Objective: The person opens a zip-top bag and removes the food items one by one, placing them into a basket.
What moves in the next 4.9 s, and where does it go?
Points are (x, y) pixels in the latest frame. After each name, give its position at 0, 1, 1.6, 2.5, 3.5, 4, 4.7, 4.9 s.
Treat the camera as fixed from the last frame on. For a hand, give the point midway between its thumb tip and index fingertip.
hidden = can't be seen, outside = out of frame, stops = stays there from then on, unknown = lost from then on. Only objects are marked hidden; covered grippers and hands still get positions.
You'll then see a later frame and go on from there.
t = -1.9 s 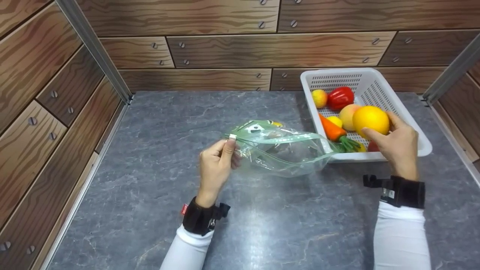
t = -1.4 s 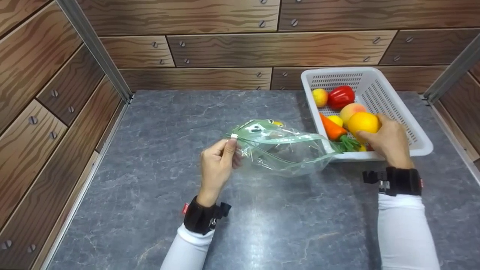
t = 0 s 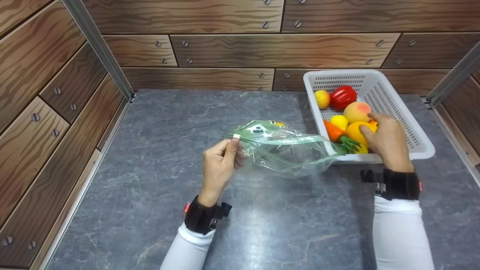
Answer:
clear zip-top bag with green print: (281, 148) (280, 148) (278, 146) (278, 150) (267, 154) (262, 152) stops
left hand: (247, 148) (248, 149) (249, 149) (264, 156) (255, 171) (256, 163) (252, 161) (252, 160)
right hand: (368, 124) (327, 140) (307, 155) (279, 164) (258, 156) unknown

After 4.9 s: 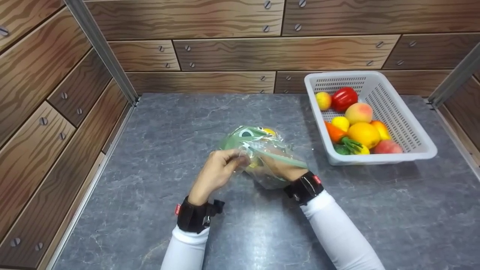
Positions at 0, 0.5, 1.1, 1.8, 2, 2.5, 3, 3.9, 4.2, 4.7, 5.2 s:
clear zip-top bag with green print: (264, 155) (266, 150) (268, 149) (270, 148) (270, 148) (267, 145) (267, 143) (273, 145) stops
bumpy pale yellow-green fruit: (253, 163) (260, 155) (272, 152) (280, 155) (281, 156) (287, 156) (298, 159) (352, 145) (364, 131) (374, 124) (367, 128)
left hand: (254, 162) (248, 158) stops
right hand: (252, 158) (265, 155) (278, 154) (289, 160) (290, 161) (300, 167) (308, 163) (364, 150) (376, 138) (380, 130) (374, 133)

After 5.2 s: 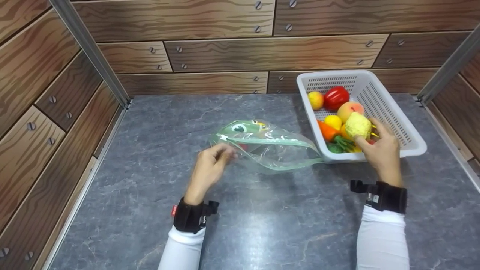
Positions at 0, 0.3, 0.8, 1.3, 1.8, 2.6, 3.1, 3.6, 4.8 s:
bumpy pale yellow-green fruit: (359, 127) (357, 127) (330, 114) stops
left hand: (242, 156) (243, 156) (243, 156) (243, 156) (244, 156) (249, 158) (254, 159) (253, 165) (251, 161)
right hand: (366, 131) (364, 132) (362, 134) (348, 130) (316, 149) (277, 159) (259, 156) (251, 150) (270, 149)

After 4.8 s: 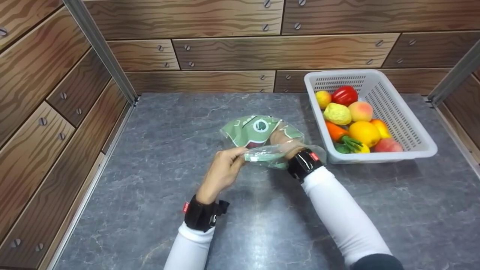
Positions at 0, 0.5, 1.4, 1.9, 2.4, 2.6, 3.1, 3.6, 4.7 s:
yellow lemon: hidden (269, 142) (279, 148) (287, 148) (294, 149) (297, 150) (310, 153) (334, 150) (376, 133)
left hand: (257, 160) (258, 160) (257, 158) (257, 158) (256, 158) (255, 157) (254, 157) (253, 155) (248, 153)
right hand: (276, 148) (279, 151) (280, 146) (289, 150) (296, 153) (300, 158) (315, 156) (340, 151) (380, 133)

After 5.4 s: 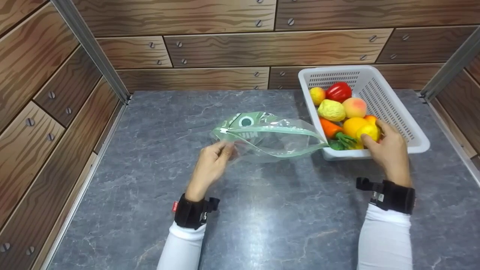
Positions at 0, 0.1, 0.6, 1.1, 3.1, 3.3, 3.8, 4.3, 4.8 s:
clear zip-top bag with green print: (269, 137) (268, 137) (268, 138) (265, 137) (260, 145) (265, 146) (269, 144) (264, 142) (263, 142)
left hand: (242, 152) (242, 152) (242, 152) (243, 152) (245, 156) (247, 153) (251, 148) (249, 156) (246, 156)
right hand: (375, 131) (376, 130) (357, 129) (294, 148) (270, 165) (278, 166) (269, 144) (261, 145) (264, 151)

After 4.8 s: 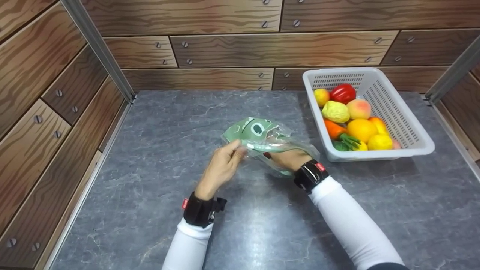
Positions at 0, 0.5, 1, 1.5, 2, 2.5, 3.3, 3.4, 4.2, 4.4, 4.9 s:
red and yellow mango: (268, 155) (270, 152) (273, 149) (282, 146) (291, 144) (310, 139) (367, 125) (370, 125) (365, 128) (362, 128) (356, 131)

